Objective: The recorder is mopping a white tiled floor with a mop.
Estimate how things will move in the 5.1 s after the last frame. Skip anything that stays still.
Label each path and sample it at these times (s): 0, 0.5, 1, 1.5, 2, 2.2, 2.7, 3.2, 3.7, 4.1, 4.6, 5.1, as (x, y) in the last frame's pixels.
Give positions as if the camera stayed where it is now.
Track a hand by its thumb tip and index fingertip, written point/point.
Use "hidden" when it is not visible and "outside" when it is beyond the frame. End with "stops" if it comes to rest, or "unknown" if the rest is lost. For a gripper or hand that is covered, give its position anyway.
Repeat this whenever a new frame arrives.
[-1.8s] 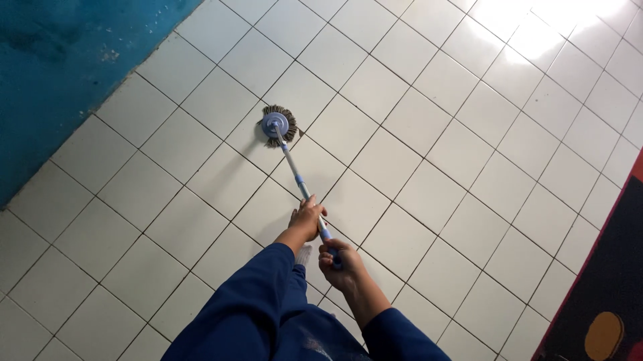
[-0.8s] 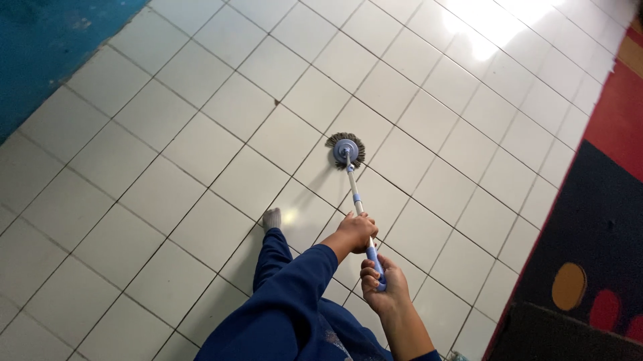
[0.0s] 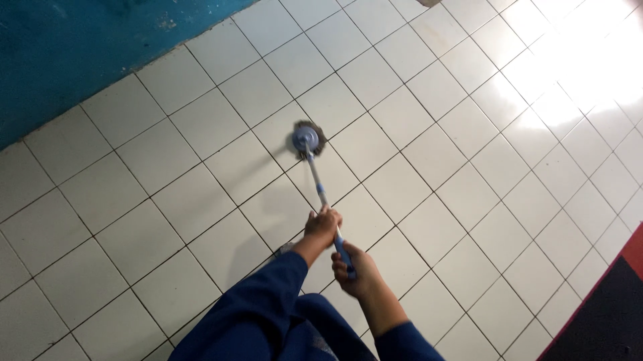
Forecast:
spin mop with lavender round head and metal handle: (320, 188) (309, 189) (335, 207) (311, 133) (290, 76) (294, 92) (305, 201) (315, 233) (288, 183) (249, 127) (266, 176) (291, 254)
left hand: (336, 227)/(338, 229) (331, 221)/(333, 223) (361, 247)/(363, 240) (340, 179)/(341, 172) (313, 124)/(314, 117) (324, 142)/(323, 134) (342, 245)/(342, 236) (352, 283)/(353, 271) (328, 239)/(324, 214) (293, 201)/(288, 196) (296, 244)/(293, 243) (324, 259)/(322, 261)
right hand: (346, 241)/(340, 246) (343, 255)/(346, 245) (375, 279)/(377, 261) (352, 196)/(356, 184) (323, 132)/(327, 124) (336, 146)/(337, 140) (351, 268)/(357, 253) (365, 318)/(368, 298) (341, 253)/(342, 234) (284, 177)/(288, 168) (310, 231)/(313, 219) (349, 301)/(347, 284)

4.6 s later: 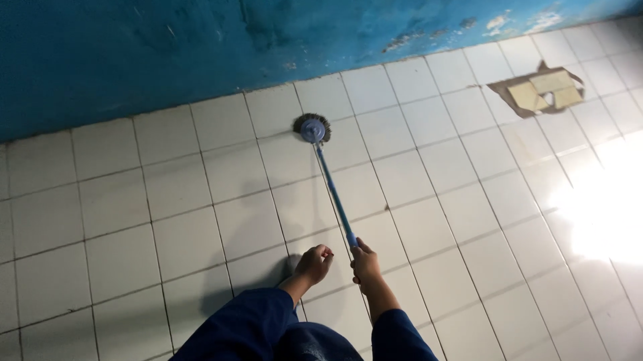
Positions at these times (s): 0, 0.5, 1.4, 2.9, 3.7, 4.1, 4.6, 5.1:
spin mop with lavender round head and metal handle: (331, 183) (338, 259) (296, 130) (290, 248) (306, 177) (262, 252) (212, 325) (261, 291)
left hand: (332, 255)/(329, 253) (352, 280)/(349, 281) (265, 234)/(263, 235) (303, 295)/(295, 302) (296, 220)/(292, 208) (241, 314)/(251, 302) outside (222, 315)/(228, 313)
right hand: (354, 247)/(357, 238) (380, 323)/(378, 309) (308, 186)/(315, 180) (283, 333)/(284, 318) (296, 231)/(291, 231) (235, 315)/(228, 313) outside (225, 326)/(218, 324)

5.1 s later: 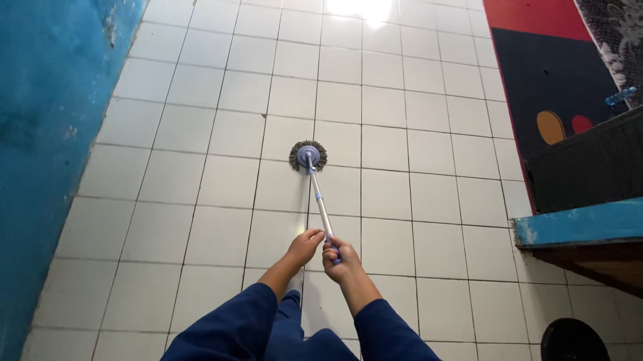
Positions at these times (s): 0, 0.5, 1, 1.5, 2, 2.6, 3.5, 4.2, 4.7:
spin mop with lavender round head and metal handle: (318, 197) (335, 227) (348, 225) (355, 160) (384, 194) (399, 153) (455, 154) (467, 168) (441, 212)
left hand: (323, 233)/(324, 234) (344, 253)/(342, 249) (354, 255)/(353, 249) (339, 214)/(337, 210) (366, 215)/(366, 216) (364, 184)/(363, 178) (412, 177)/(408, 172) (411, 187)/(406, 187) (384, 219)/(386, 214)
right hand: (332, 235)/(329, 240) (351, 273)/(347, 276) (365, 267)/(360, 270) (364, 203)/(359, 207) (386, 243)/(381, 248) (392, 187)/(386, 189) (440, 186)/(435, 187) (450, 195)/(449, 199) (421, 231)/(415, 231)

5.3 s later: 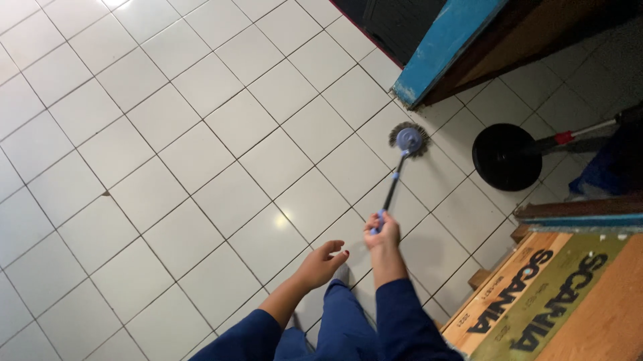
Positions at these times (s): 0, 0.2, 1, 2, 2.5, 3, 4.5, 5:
spin mop with lavender round head and metal handle: (396, 174) (411, 153) (364, 235) (364, 156) (346, 264) (314, 322) outside (254, 298)
left hand: (346, 253)/(342, 242) (354, 241)/(350, 233) (338, 284)/(336, 272) (326, 267)/(322, 260) (341, 344)/(335, 328) outside outside outside
right hand: (384, 210)/(380, 213) (403, 186)/(398, 187) (353, 286)/(346, 288) (363, 192)/(356, 199) (352, 321)/(344, 325) outside outside (288, 321)/(292, 337)

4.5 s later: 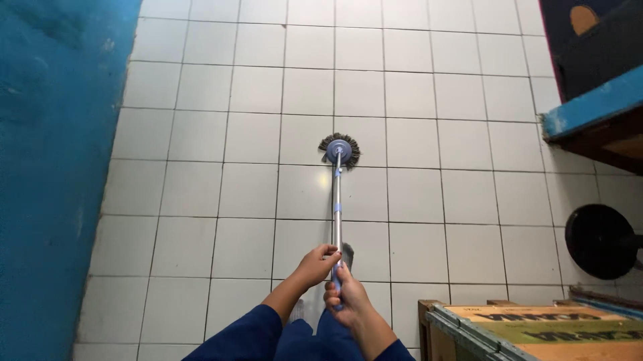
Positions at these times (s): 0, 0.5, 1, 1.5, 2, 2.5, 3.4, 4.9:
spin mop with lavender round head and metal handle: (338, 208) (331, 131) (329, 142) (285, 185) (269, 125) (293, 138) (262, 138) (254, 134)
left hand: (339, 255)/(336, 250) (309, 232)/(306, 228) (314, 213)/(311, 210) (297, 224)/(295, 222) (278, 212)/(276, 211) (313, 187)/(306, 187) (320, 156)/(317, 150) (312, 150)/(301, 149)
right hand: (342, 265)/(335, 273) (340, 169)/(337, 179) (348, 182)/(348, 197) (315, 235)/(311, 229) (294, 158)/(295, 164) (339, 170)/(333, 161) (326, 156)/(322, 148) (304, 143)/(305, 148)

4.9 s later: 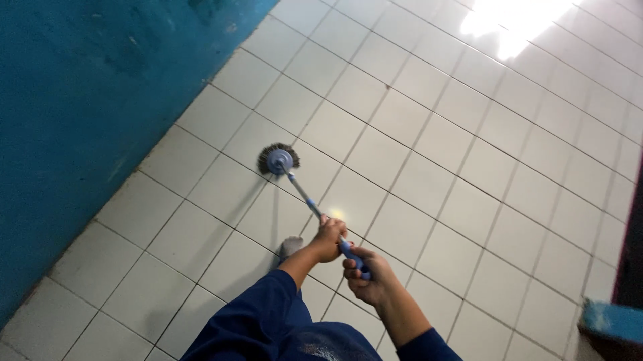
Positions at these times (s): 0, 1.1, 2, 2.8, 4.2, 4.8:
spin mop with lavender round head and metal handle: (310, 204) (323, 138) (307, 180) (290, 194) (271, 222) (252, 192)
left hand: (353, 242)/(343, 236) (327, 190)/(333, 189) (339, 211)/(340, 210) (337, 228)/(337, 223) (310, 269)/(312, 258) (278, 239)/(280, 235)
right hand: (353, 247)/(351, 251) (330, 187)/(330, 179) (353, 213)/(349, 219) (350, 231)/(346, 226) (320, 278)/(315, 267) (281, 251)/(282, 243)

